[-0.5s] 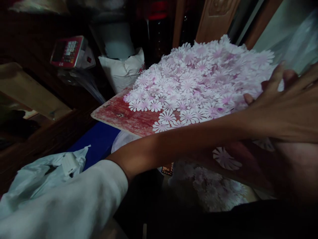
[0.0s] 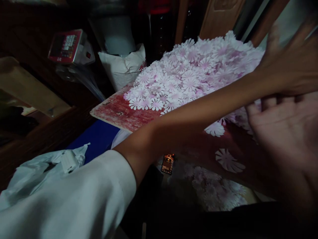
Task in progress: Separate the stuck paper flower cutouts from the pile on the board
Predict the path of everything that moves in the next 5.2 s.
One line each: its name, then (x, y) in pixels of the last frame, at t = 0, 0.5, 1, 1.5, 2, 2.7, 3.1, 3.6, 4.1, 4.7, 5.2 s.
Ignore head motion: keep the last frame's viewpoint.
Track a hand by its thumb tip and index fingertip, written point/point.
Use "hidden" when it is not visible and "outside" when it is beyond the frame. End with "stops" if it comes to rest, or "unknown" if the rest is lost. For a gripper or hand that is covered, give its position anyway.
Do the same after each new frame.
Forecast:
white and pink paper flower cutout: hidden hidden (227, 109) (246, 154) hidden hidden hidden hidden hidden hidden hidden
white and pink paper flower cutout: hidden hidden hidden hidden (227, 108) (268, 118) hidden hidden hidden hidden hidden

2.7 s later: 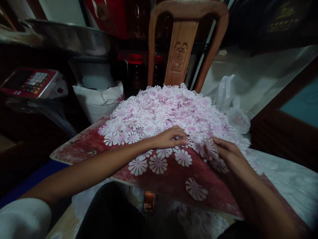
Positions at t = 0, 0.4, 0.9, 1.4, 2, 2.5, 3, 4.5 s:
white and pink paper flower cutout: hidden hidden (187, 145) (185, 145) (188, 146) (190, 144) (213, 149) hidden
left hand: (192, 147)/(185, 147) (188, 162)/(184, 150) (190, 149)/(185, 148) (191, 148)/(185, 146) (189, 154)/(178, 143) (190, 151)/(182, 139) (190, 145)/(186, 140) (189, 148)/(189, 140)
right hand: (199, 144)/(206, 154) (204, 197)/(211, 201) (188, 150)/(190, 139) (186, 149)/(188, 146) (187, 148)/(190, 151) (192, 146)/(193, 149) (212, 140)/(212, 142) (190, 148)/(192, 148)

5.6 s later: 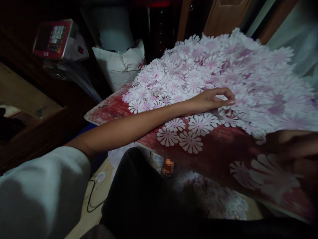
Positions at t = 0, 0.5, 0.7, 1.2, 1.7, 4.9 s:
left hand: (239, 103)/(231, 105) (241, 110)/(236, 104) (239, 114)/(236, 105) (239, 113)/(238, 107) (240, 114)/(236, 111) (254, 112)/(240, 111)

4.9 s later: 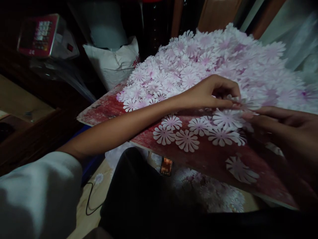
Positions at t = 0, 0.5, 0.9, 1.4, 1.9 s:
white and pink paper flower cutout: (243, 104) (244, 100) (242, 97) (241, 97) (244, 99)
left hand: (249, 106)/(235, 106) (246, 101)/(234, 107) (244, 93)/(235, 101) (254, 94)/(234, 101) (247, 99)/(236, 107)
right hand: (237, 122)/(244, 117) (232, 119)/(244, 115) (229, 119)/(241, 122) (234, 119)/(248, 99) (240, 110)/(248, 107)

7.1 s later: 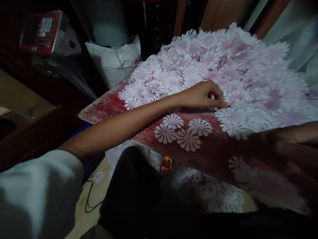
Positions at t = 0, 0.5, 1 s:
white and pink paper flower cutout: (231, 116) (231, 116) (232, 107)

